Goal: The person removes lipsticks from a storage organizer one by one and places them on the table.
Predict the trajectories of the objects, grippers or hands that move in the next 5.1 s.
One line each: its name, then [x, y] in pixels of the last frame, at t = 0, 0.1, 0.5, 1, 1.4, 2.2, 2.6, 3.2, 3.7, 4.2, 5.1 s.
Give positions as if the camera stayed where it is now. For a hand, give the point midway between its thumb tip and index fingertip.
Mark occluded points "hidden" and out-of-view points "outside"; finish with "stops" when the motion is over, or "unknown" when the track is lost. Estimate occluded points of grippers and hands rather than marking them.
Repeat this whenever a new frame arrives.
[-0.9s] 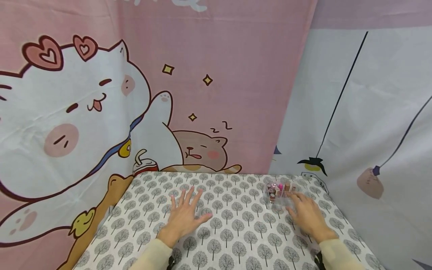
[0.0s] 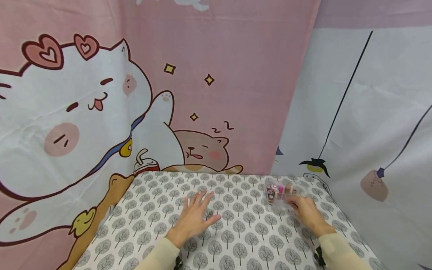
clear plastic lipstick organizer: [281, 195] [281, 195] [276, 198] [270, 201] [266, 202] [255, 204] [249, 206] [241, 208] [235, 210] [228, 209] [227, 209]
left hand: [221, 204] [223, 205] [230, 204] [236, 204] [243, 204] [247, 203] [243, 204] [233, 205] [227, 206] [220, 206] [219, 206]
right hand: [293, 205] [292, 205] [286, 207] [280, 210] [276, 212] [265, 217] [261, 219] [251, 220] [243, 221] [243, 221] [247, 208]

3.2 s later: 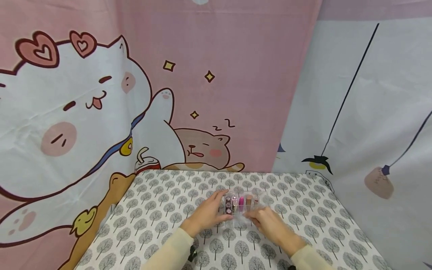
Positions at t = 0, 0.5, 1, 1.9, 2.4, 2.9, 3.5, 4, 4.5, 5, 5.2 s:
clear plastic lipstick organizer: [243, 207] [236, 208] [230, 208] stops
dark red lipstick: [228, 211] [228, 211] [228, 211] [228, 211] [228, 211] [228, 211] [228, 211] [217, 210] [217, 210] [218, 208] [218, 206]
left hand: [235, 204] [229, 205] [221, 205] [220, 205] [220, 204] [220, 205] [220, 212] [220, 215] [220, 214] [220, 212] [221, 209]
right hand: [253, 219] [245, 220] [244, 220] [249, 206] stops

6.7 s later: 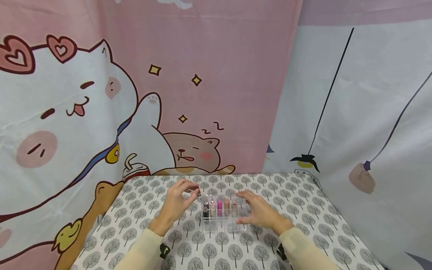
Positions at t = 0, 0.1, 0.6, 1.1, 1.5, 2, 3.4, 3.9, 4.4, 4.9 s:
dark red lipstick: [198, 193] [197, 192] [191, 194] [191, 200] [192, 202] [192, 201] hidden hidden hidden hidden
left hand: [203, 189] [201, 188] [196, 191] [197, 196] [197, 199] [197, 198] [210, 200] [217, 203] [221, 207] [222, 208]

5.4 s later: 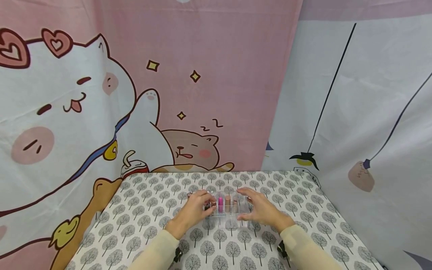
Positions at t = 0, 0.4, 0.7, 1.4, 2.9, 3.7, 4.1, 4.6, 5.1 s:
slim pale pink lipstick: [213, 205] [214, 205] [214, 205] [213, 204] [211, 199] [205, 193] [201, 192] [196, 191] [190, 193]
left hand: [220, 206] [220, 206] [220, 207] [220, 206] [219, 200] [213, 193] [209, 191] [203, 190] [197, 193]

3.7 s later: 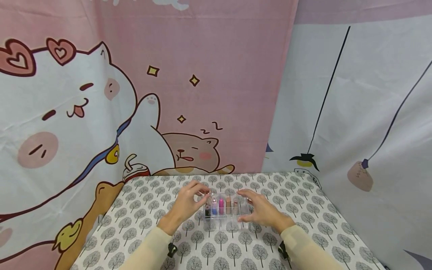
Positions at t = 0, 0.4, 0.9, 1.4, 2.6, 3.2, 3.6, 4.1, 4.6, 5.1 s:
slim pale pink lipstick: [206, 195] [202, 194] [196, 193] [190, 195] [183, 196] [178, 195] [175, 195] stops
left hand: [213, 194] [209, 193] [203, 192] [198, 195] [189, 196] [184, 197] [178, 197] [177, 193] stops

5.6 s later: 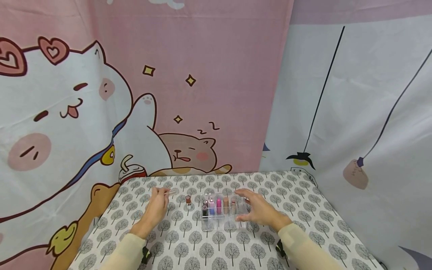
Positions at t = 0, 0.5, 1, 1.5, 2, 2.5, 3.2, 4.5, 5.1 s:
slim pale pink lipstick: [170, 194] [171, 192] [173, 194] [175, 195] [176, 198] [176, 201] [177, 202] hidden hidden
left hand: [172, 192] [175, 189] [180, 191] [182, 193] [183, 196] [184, 200] [185, 201] [194, 192] [208, 204]

